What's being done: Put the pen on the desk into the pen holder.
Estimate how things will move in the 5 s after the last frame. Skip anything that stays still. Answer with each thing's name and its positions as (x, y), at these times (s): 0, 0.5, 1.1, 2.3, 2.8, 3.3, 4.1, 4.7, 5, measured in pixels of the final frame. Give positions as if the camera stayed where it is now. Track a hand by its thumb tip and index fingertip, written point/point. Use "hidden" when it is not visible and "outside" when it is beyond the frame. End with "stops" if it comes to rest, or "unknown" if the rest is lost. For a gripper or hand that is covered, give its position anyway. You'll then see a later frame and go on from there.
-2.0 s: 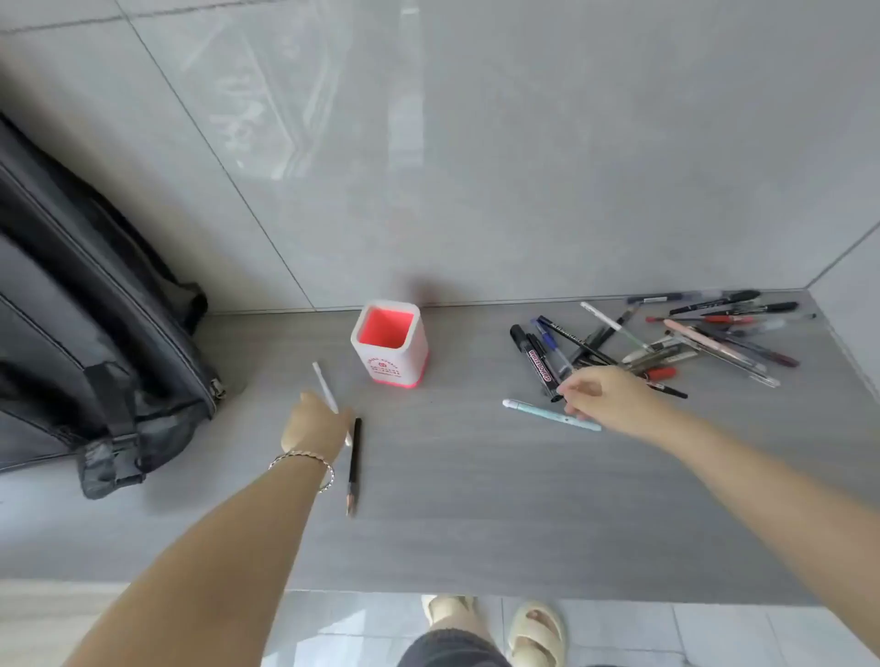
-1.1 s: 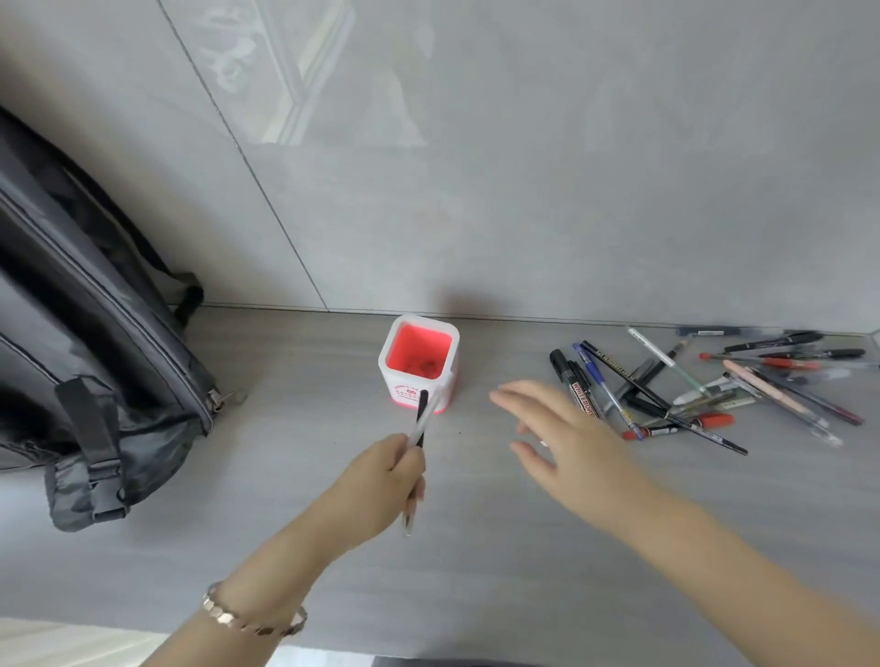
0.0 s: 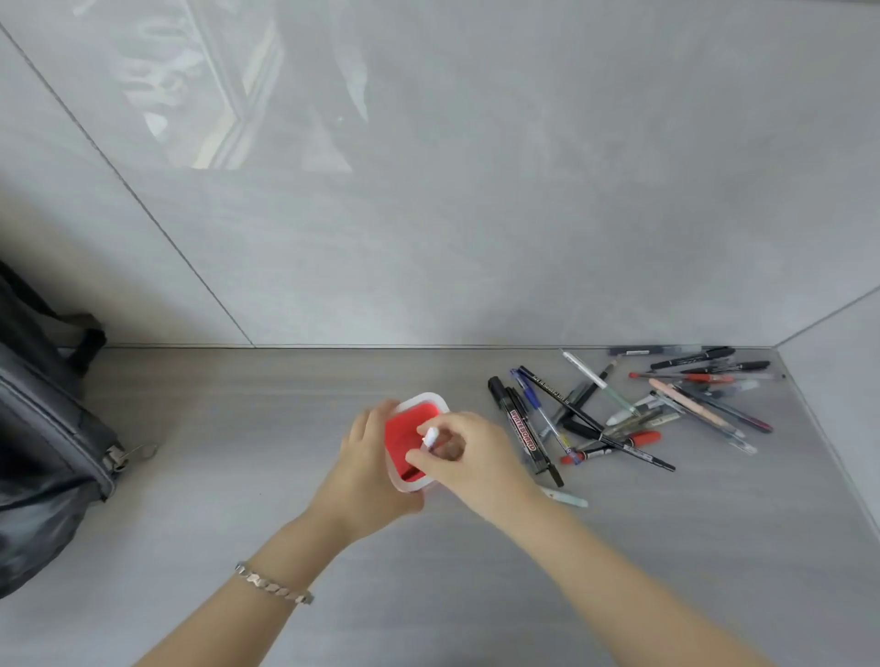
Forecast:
white and pink pen holder: (413, 443) (431, 464) (429, 463) (471, 487) (470, 485) (462, 487) (470, 490) (471, 491) (485, 506)
thick black marker and teal pen: (523, 433) (511, 416) (532, 478) (500, 488) stops
blue pen and slim black marker: (535, 408) (535, 408) (535, 408) (535, 408) (490, 421) (538, 437) (516, 489) stops
red-capped marker: (613, 447) (613, 447) (613, 447) (613, 447) (613, 447) (613, 447) (613, 447) (617, 456) (602, 511)
black twin-tip marker: hidden hidden hidden (658, 460) (658, 460) (658, 460) (658, 460) (628, 466) (624, 487)
left hand: (433, 490)/(409, 405) (429, 513)/(420, 425) (430, 514)/(410, 417) (471, 542)/(461, 438) (470, 544)/(453, 437) (465, 540)/(452, 437) (468, 543)/(456, 438) (468, 541)/(452, 430) (520, 491)/(512, 413)
right hand: (408, 454)/(417, 442) (511, 427)/(516, 408) (538, 494)/(545, 490) (506, 429)/(529, 392) (508, 442)/(510, 434) (480, 469)/(482, 460) (626, 450)/(603, 425) (601, 454)/(597, 458) (574, 478)/(564, 483)

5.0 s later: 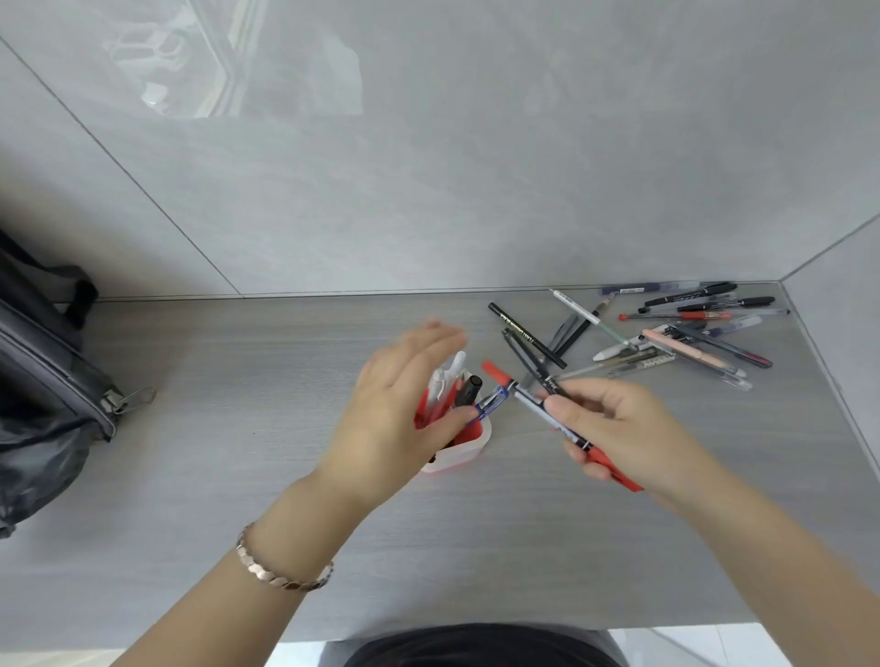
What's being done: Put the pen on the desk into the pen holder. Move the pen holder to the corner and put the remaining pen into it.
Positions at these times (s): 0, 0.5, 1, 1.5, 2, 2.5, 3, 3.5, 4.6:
white and pink pen holder: (457, 432) (457, 432) (457, 432) (457, 432) (444, 417) (436, 420) (435, 420) (524, 413) (745, 417)
red-capped marker: (561, 426) (382, 335) (418, 401) (425, 408) stops
black twin-tip marker: (536, 367) (577, 331) (454, 393) (452, 393) (452, 393) (452, 393) (452, 393) hidden hidden
black pencil and gray pen: (535, 341) (535, 341) (535, 341) (535, 341) (524, 310) (489, 319) (543, 375) (569, 403) hidden
green-white pen and black pencil: (587, 316) (587, 316) (587, 316) (587, 316) (587, 316) (587, 316) (587, 316) (587, 316) (668, 339)
left hand: (482, 411)/(473, 335) (410, 375)/(428, 369) (432, 399)/(448, 363) (469, 501)/(426, 360) (450, 465)/(417, 365) (453, 468)/(418, 367) (450, 468)/(421, 368) (506, 469)/(517, 340) (627, 355)/(635, 364)
right hand: (541, 400)/(529, 405) (547, 340)/(541, 343) (471, 395)/(467, 376) (524, 349)/(546, 327) (527, 328)/(526, 330) (487, 338)/(485, 326) (472, 391)/(464, 360) (514, 473)/(546, 383) (707, 468)/(740, 396)

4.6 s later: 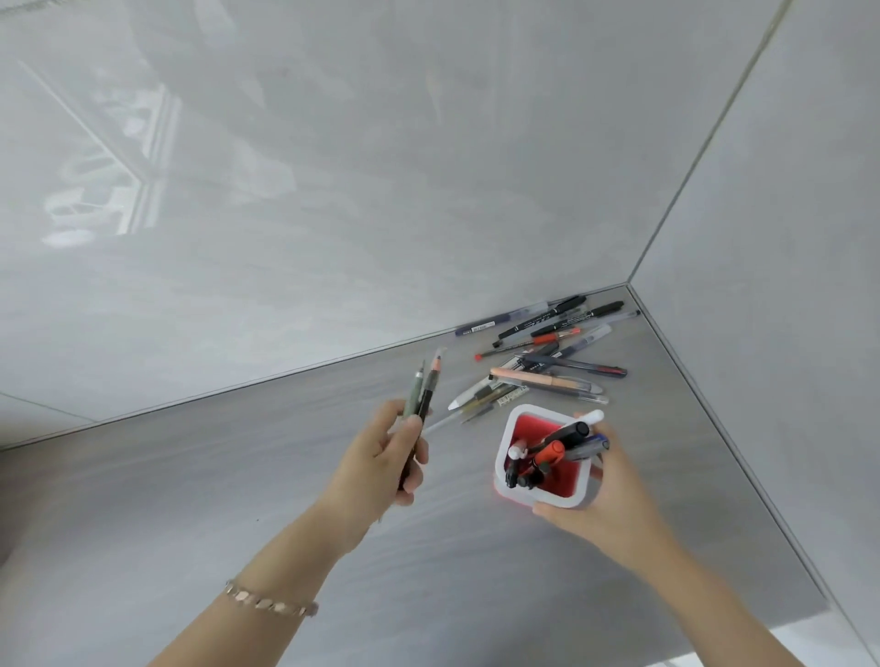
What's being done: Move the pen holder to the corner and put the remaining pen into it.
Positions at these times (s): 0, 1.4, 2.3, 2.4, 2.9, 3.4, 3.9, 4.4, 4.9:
white and pink pen holder: (545, 459) (518, 496) (525, 497) (540, 509) (597, 454) (581, 445) (538, 482) (531, 480) (538, 476)
green-white pen and black pencil: (417, 410) (489, 439) hidden hidden hidden hidden hidden hidden hidden
peach pen and clear gray pen: (546, 384) (546, 384) (546, 384) (546, 384) (562, 386) (476, 345) (497, 464) hidden hidden
left hand: (419, 421)/(433, 427) (504, 452)/(526, 431) (520, 443)/(526, 411) (551, 467)/(563, 423) (537, 386)/(548, 364) (497, 360)/(505, 357) (536, 457)/(527, 417) (508, 454)/(500, 394) (519, 442)/(528, 394)
right hand: (535, 516)/(553, 432) (509, 542)/(532, 446) (506, 543)/(529, 447) (503, 544)/(527, 449) (589, 512)/(611, 426) (575, 500)/(597, 415) (516, 525)/(533, 431) (515, 527)/(533, 432) (521, 524)/(534, 445)

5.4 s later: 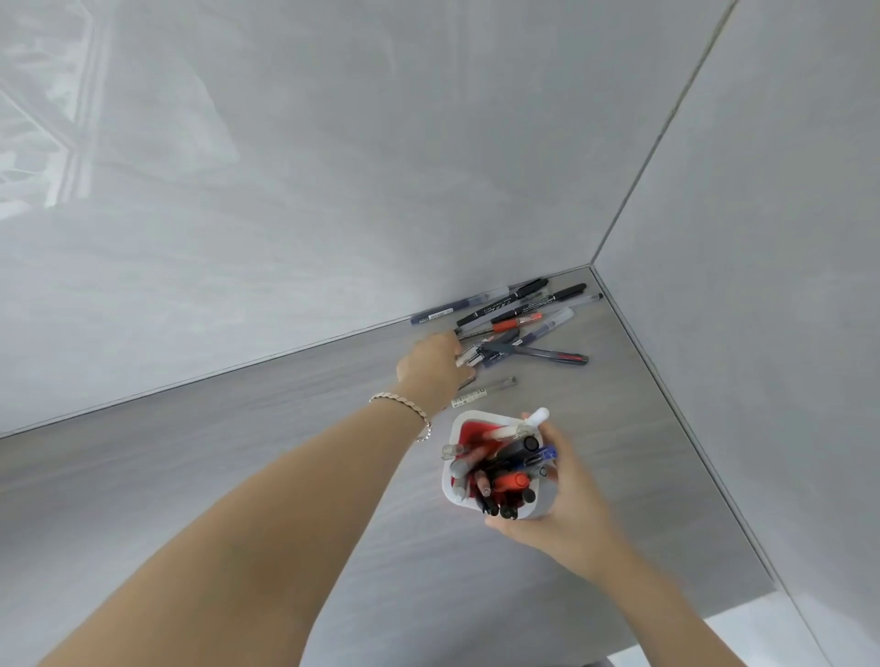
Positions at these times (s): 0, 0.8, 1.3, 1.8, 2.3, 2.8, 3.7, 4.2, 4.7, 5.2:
white and pink pen holder: (494, 466) (493, 470) (502, 477) (491, 472) (504, 477) (489, 479) (318, 556) (329, 544) stops
white pen and dark gray pen: (470, 356) (386, 340) (438, 380) (401, 390) hidden hidden hidden hidden hidden hidden
pair of dark pens with red clip: (540, 353) (540, 353) (540, 353) (540, 353) (540, 353) (540, 353) (475, 444) (378, 573) (353, 554) (320, 562)
left hand: (473, 364)/(455, 350) (417, 346)/(424, 333) (458, 391)/(477, 405) (420, 401)/(427, 382) (485, 427)/(502, 376) (489, 555)/(487, 398) (339, 599)/(294, 527) (339, 587)/(304, 482) (338, 589)/(300, 483) (341, 590)/(296, 483)
right hand: (486, 524)/(509, 430) (491, 525)/(508, 421) (490, 523)/(517, 419) (493, 524)/(515, 425) (491, 523)/(515, 422) (579, 397)/(558, 350) (495, 451)/(494, 441) (413, 547)/(448, 589) (394, 522)/(418, 566) (369, 527)/(372, 554)

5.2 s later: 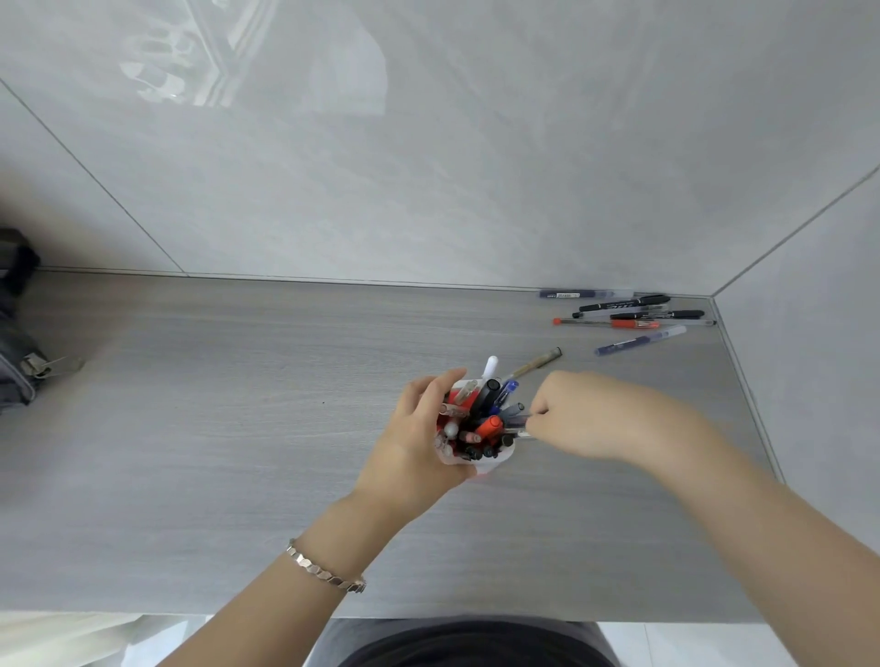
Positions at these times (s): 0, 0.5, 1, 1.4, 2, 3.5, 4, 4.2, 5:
white and pink pen holder: (476, 428) (469, 425) (468, 419) (476, 423) (470, 386) stops
gold and clear pen: (532, 364) (532, 364) (532, 364) (532, 364) (597, 384) hidden hidden hidden hidden
red and clear pen: (608, 323) (608, 323) (608, 323) (608, 323) (608, 323) (589, 343) (581, 377) (525, 385) (492, 374)
navy pen with frosted cap: (641, 340) (641, 340) (641, 340) (641, 340) (641, 340) (612, 362) (672, 377) (576, 369) (618, 406)
left hand: (474, 470)/(466, 371) (474, 472)/(465, 368) (500, 465)/(485, 364) (493, 434)/(468, 366) (518, 433)/(520, 368) (478, 421)/(474, 316) (501, 370)/(501, 336) (458, 353)/(471, 344) (453, 354)/(472, 332)
right hand: (540, 415)/(564, 424) (495, 374)/(484, 356) (486, 390)/(473, 338) (548, 355)/(538, 330) (602, 402)/(591, 390) (634, 375)/(621, 347) (626, 389)/(635, 404) (550, 379)/(596, 403) (584, 398)/(589, 390)

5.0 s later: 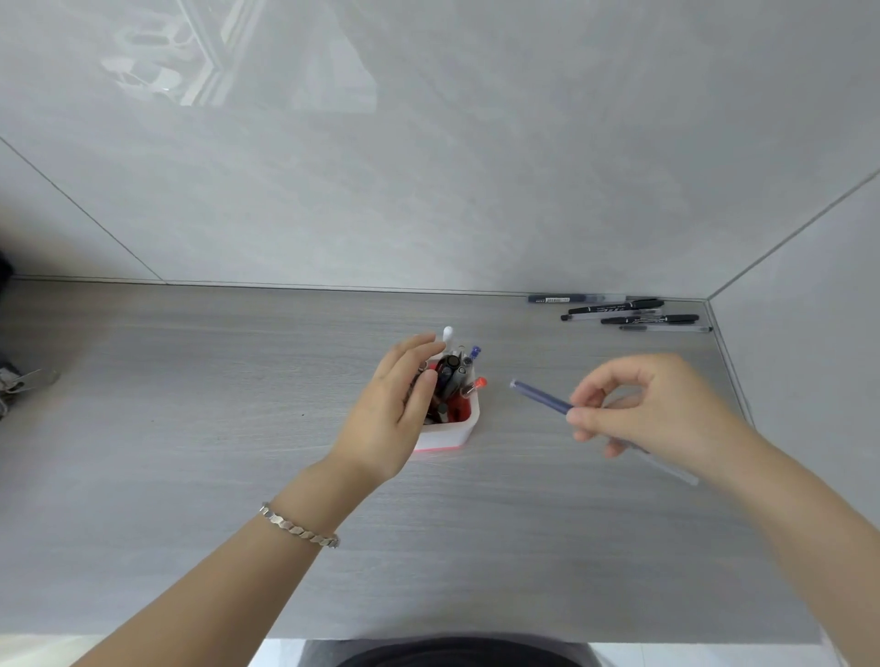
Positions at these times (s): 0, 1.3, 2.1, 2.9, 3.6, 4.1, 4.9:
navy pen with frosted cap: (598, 428) (471, 403) hidden hidden hidden hidden hidden
black marker and clear pen: (655, 322) (655, 322) (598, 367) (498, 325) hidden hidden hidden
black lettered marker and clear pen: (615, 308) (615, 308) (615, 308) (615, 308) (615, 308) (615, 308) (541, 392)
left hand: (429, 370)/(450, 346) (460, 430)/(451, 324) (478, 379)/(472, 376) (448, 373)/(455, 364) (457, 371)/(462, 358) (458, 373)/(459, 359) (451, 375)/(457, 359)
right hand: (562, 420)/(566, 413) (687, 351)/(674, 310) (607, 383)/(603, 376) (507, 326)/(484, 350) (452, 387)/(435, 334) (620, 328)/(633, 298) (555, 400)/(580, 430)

